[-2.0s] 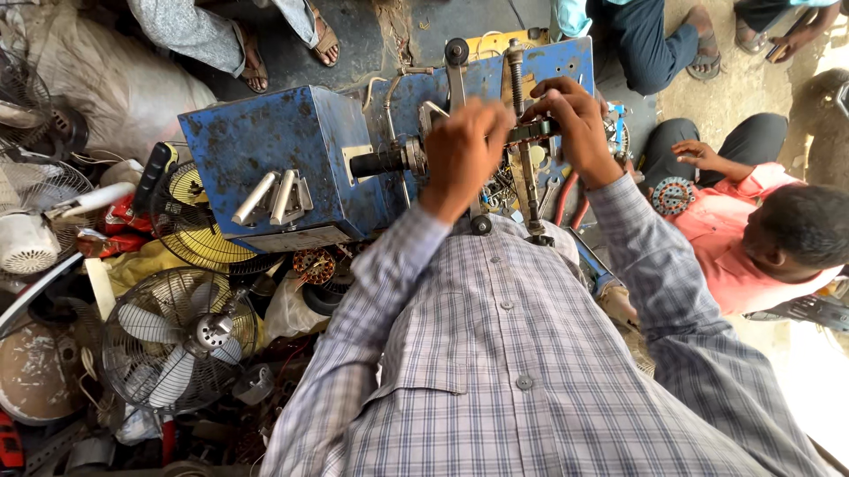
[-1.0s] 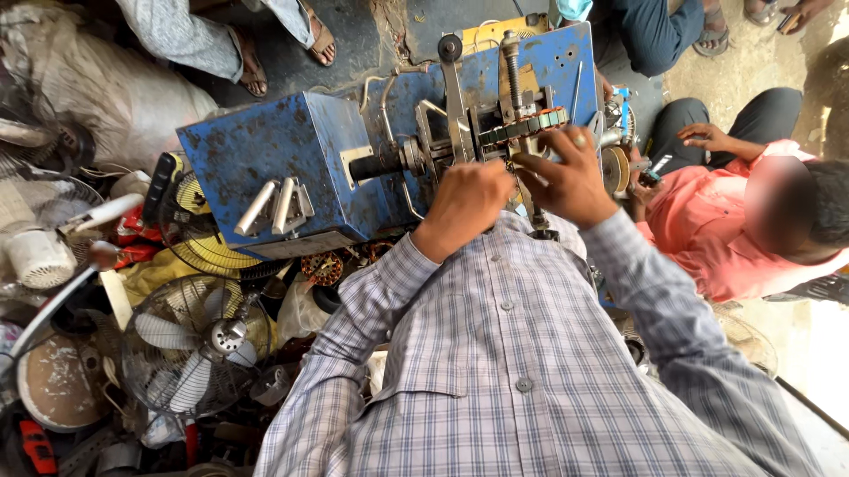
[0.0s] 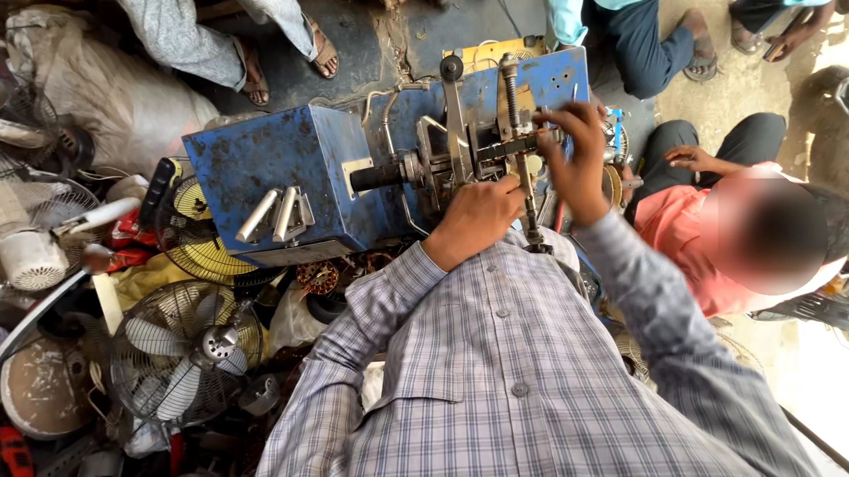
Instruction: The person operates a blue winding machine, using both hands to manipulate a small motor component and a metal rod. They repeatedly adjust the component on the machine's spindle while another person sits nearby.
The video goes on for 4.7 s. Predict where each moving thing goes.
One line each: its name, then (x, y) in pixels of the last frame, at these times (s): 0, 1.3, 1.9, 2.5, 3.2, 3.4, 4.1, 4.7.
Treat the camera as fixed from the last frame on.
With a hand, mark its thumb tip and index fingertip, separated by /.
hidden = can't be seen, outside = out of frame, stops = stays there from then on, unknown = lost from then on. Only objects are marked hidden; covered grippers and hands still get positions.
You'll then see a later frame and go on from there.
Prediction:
left hand: (525, 213)/(514, 208) (506, 195)/(497, 199) (520, 140)/(508, 147) (506, 121)/(494, 127) (532, 112)/(517, 118) (516, 99)/(500, 98) (522, 214)/(520, 200) (514, 99)/(499, 96)
right hand: (544, 137)/(543, 119) (526, 167)/(522, 153) (523, 175)/(525, 168) (534, 106)/(524, 125) (523, 160)/(523, 159) (548, 144)/(548, 136) (532, 132)/(533, 120) (538, 143)/(540, 134)

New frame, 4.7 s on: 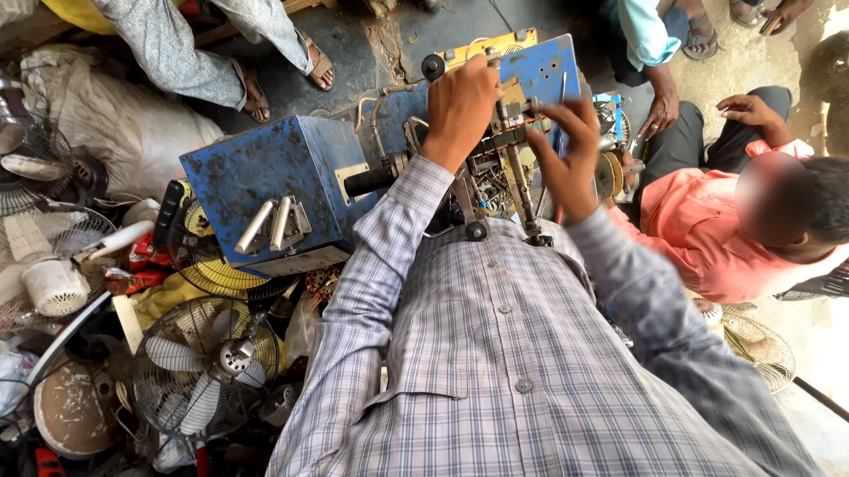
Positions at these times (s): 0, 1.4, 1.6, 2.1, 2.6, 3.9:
left hand: (502, 89)/(486, 87) (495, 106)/(480, 116) (516, 173)/(511, 162) (511, 171)/(502, 170) (492, 87)/(480, 88) (512, 177)/(497, 177)
right hand: (528, 130)/(531, 121) (518, 93)/(511, 108) (523, 94)/(514, 108) (517, 169)/(520, 157) (521, 147)/(529, 144) (516, 180)/(519, 160)

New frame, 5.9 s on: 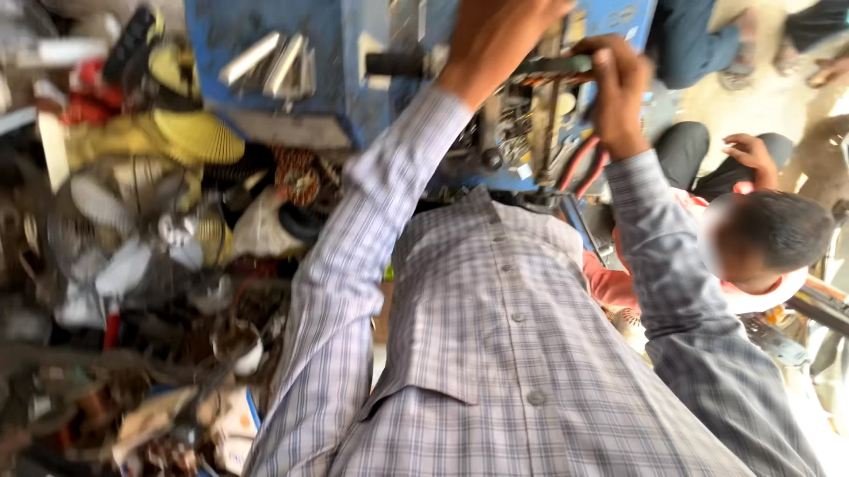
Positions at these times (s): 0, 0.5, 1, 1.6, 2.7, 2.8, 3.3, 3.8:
round motor stator with copper coils: (550, 66) (574, 81) (592, 88) (581, 95) (582, 89) (581, 90) (592, 95) (581, 99)
left hand: (563, 7)/(545, 11) (545, 151)/(543, 136) (595, 53)/(576, 58) (571, 138)/(561, 140) (564, 168)/(579, 138) (563, 171)/(575, 147) (602, 49)/(583, 55) (579, 123)/(568, 107)
right hand: (600, 54)/(585, 53) (599, 95)/(604, 63) (570, 118)/(568, 118) (609, 67)/(590, 84) (626, 63)/(597, 76) (618, 73)/(606, 68) (579, 117)/(577, 118) (605, 57)/(587, 77)

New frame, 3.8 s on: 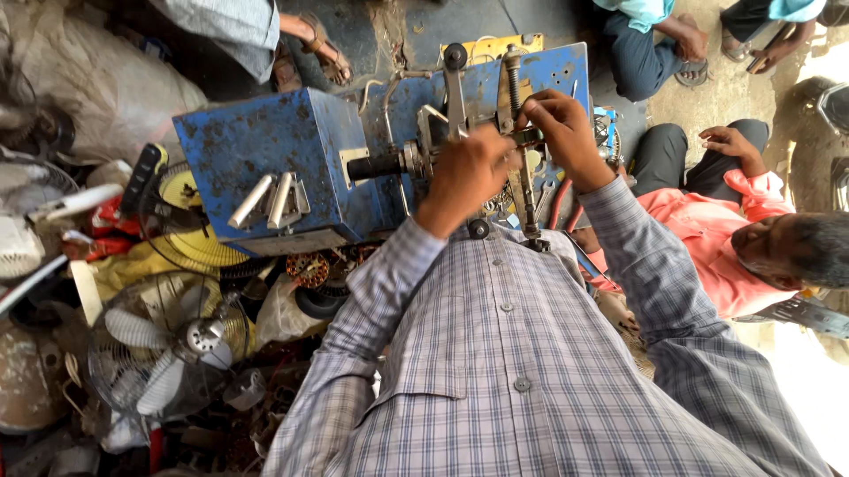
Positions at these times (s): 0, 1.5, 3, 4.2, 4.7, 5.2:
left hand: (522, 159)/(509, 148) (520, 121)/(503, 121) (508, 177)/(507, 169) (513, 151)/(509, 156) (511, 159)/(503, 166) (539, 111)/(524, 106)
right hand: (530, 100)/(522, 118) (531, 94)/(521, 114) (510, 111)/(516, 118) (520, 100)/(517, 113) (514, 173)/(519, 160) (535, 158)/(530, 159)

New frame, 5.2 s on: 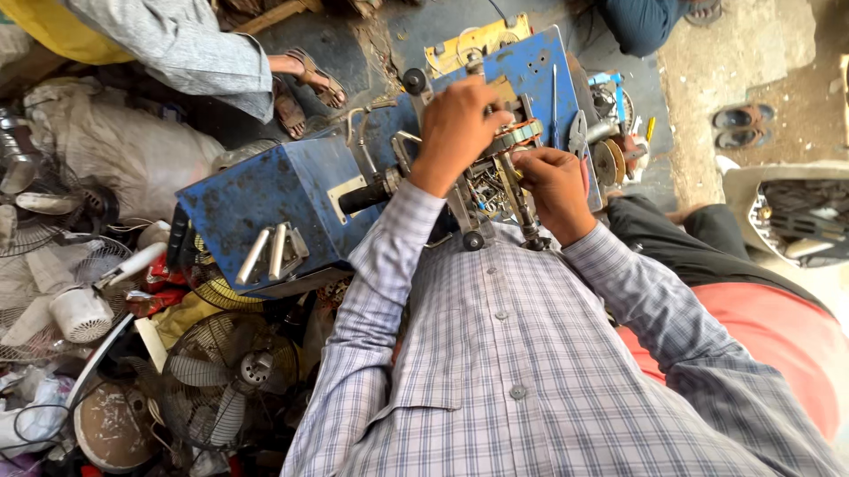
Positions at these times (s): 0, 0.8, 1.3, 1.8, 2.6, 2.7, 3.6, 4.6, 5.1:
round motor stator with copper coils: (509, 139) (506, 151) (509, 148) (511, 158) (510, 156) (510, 156) (510, 156) (504, 153) (517, 140)
left hand: (509, 119)/(493, 118) (491, 138)/(474, 143) (512, 208)/(504, 206) (501, 105)/(484, 107) (509, 198)/(495, 207) (507, 164)/(496, 178) (517, 221)/(512, 210) (526, 216)/(517, 207) (501, 88)/(490, 98)
right hand: (519, 161)/(516, 162) (521, 116)/(510, 138) (523, 190)/(515, 177) (534, 156)/(547, 142) (522, 203)/(520, 189) (522, 177)/(529, 170) (524, 175)/(512, 167) (518, 126)/(521, 113) (523, 160)/(533, 158)

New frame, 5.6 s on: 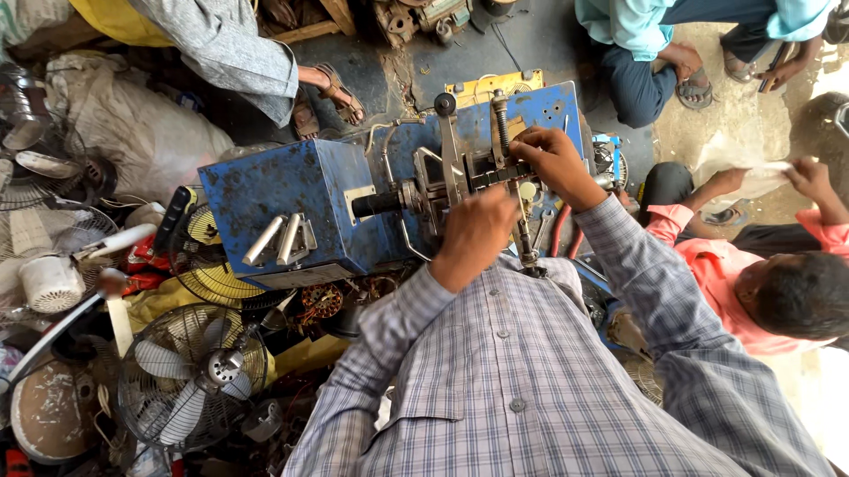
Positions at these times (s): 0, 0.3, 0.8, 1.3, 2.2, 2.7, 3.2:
left hand: (518, 211)/(508, 211) (499, 209)/(495, 217) (509, 139)/(496, 139) (502, 224)/(498, 226) (495, 104)/(489, 106) (525, 182)/(515, 184) (510, 190)/(506, 184)
right hand: (512, 149)/(511, 159) (516, 216)/(520, 202) (523, 160)/(523, 167) (515, 218)/(511, 205) (542, 139)/(536, 140) (532, 130)/(522, 151) (525, 135)/(515, 145)

